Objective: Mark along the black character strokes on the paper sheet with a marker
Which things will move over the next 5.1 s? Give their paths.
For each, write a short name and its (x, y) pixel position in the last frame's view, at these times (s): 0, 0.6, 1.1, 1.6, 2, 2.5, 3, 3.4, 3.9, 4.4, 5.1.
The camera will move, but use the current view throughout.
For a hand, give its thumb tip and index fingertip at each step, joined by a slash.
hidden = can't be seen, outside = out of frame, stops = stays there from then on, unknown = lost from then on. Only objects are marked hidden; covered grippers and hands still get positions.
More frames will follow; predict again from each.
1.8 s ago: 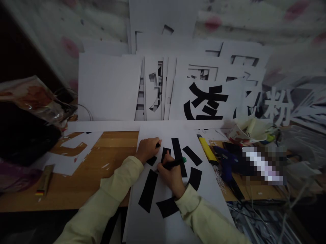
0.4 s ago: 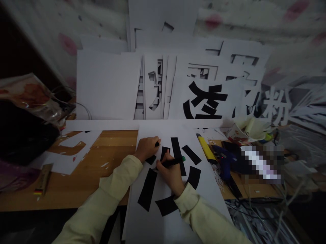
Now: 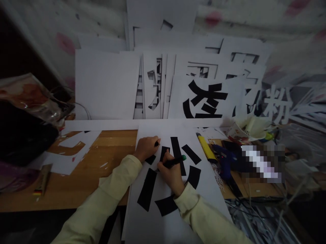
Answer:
black marker with green end: (174, 161) (178, 162) (178, 170) (176, 169) (176, 169) (176, 170) (181, 173) (177, 173) (177, 173) (177, 174) (175, 177)
right hand: (161, 163)/(167, 166) (163, 160)/(170, 166) (162, 164)/(168, 174) (160, 164)/(168, 173) (160, 164)/(167, 173) (162, 166)/(169, 173) (164, 165)/(170, 174) (163, 166)/(169, 175) (162, 167)/(168, 177) (162, 168)/(169, 178) (159, 173)/(166, 181)

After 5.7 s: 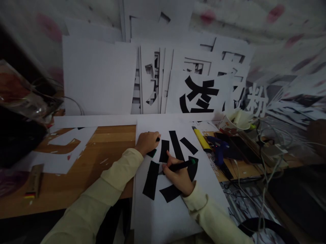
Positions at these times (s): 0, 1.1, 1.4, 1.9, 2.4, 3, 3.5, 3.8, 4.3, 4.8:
black marker with green end: (179, 166) (176, 171) (177, 172) (174, 173) (170, 173) (169, 174) (169, 176) (169, 176) (168, 179) (167, 181)
right hand: (163, 165)/(170, 171) (160, 174)/(170, 180) (160, 173)/(170, 180) (156, 167)/(164, 176) (153, 168)/(161, 177) (153, 170)/(161, 179) (150, 173)/(159, 181) (151, 174)/(159, 181) (149, 178)/(157, 185) (147, 182)/(155, 188)

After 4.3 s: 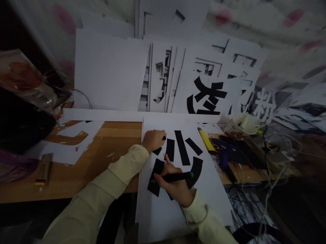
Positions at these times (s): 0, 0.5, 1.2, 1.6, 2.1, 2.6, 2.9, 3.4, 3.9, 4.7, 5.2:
right hand: (155, 175)/(163, 182) (153, 179)/(161, 185) (152, 183)/(160, 189) (154, 182)/(163, 189) (157, 182)/(168, 187) (160, 184)/(170, 188) (161, 185)/(171, 188) (162, 183)/(173, 187) (161, 185)/(171, 188) (163, 181)/(172, 184) (164, 177)/(173, 181)

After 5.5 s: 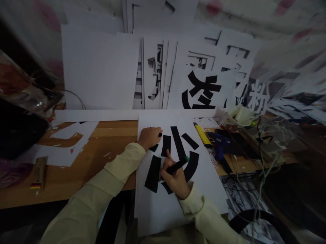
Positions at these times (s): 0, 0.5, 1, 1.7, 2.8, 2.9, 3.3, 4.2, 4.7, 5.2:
black marker with green end: (176, 167) (197, 166) (214, 167) (200, 177) (192, 172) (192, 171) (201, 172) (184, 127) (181, 127) (180, 127)
black marker cap: (160, 135) (160, 135) (158, 134) (156, 135) (152, 133) (151, 133) (154, 134) (153, 128) (157, 135) (157, 136)
right hand: (161, 169)/(170, 174) (185, 157)/(185, 165) (199, 161)/(196, 161) (187, 170)/(186, 159) (188, 169)/(184, 160) (187, 169)/(184, 160) (194, 165)/(189, 159) (170, 125)/(177, 128) (169, 126)/(175, 130) (169, 126)/(175, 130)

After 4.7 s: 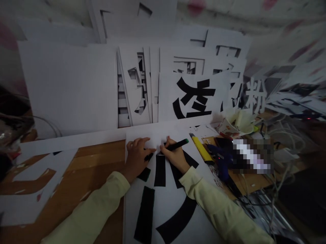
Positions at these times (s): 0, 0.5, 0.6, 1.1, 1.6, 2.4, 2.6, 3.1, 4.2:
black marker with green end: (174, 146) (173, 146) (173, 147) (175, 147) (175, 146) (177, 146) (178, 146) (179, 145) (185, 149)
right hand: (161, 146)/(168, 151) (160, 146)/(167, 151) (160, 146)/(167, 151) (162, 147)/(169, 151) (163, 148)/(170, 150) (165, 148)/(171, 150) (166, 148)/(172, 150) (168, 148)/(173, 149) (170, 145)/(176, 150)

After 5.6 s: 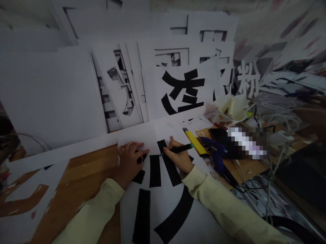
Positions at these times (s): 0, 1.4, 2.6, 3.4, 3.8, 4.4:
black marker with green end: (178, 149) (177, 152) (177, 153) (176, 154) stops
right hand: (164, 148)/(173, 152) (164, 152)/(173, 155) (163, 155)/(173, 157) (162, 158)/(173, 161) (163, 161)/(173, 162) (162, 162)/(173, 164)

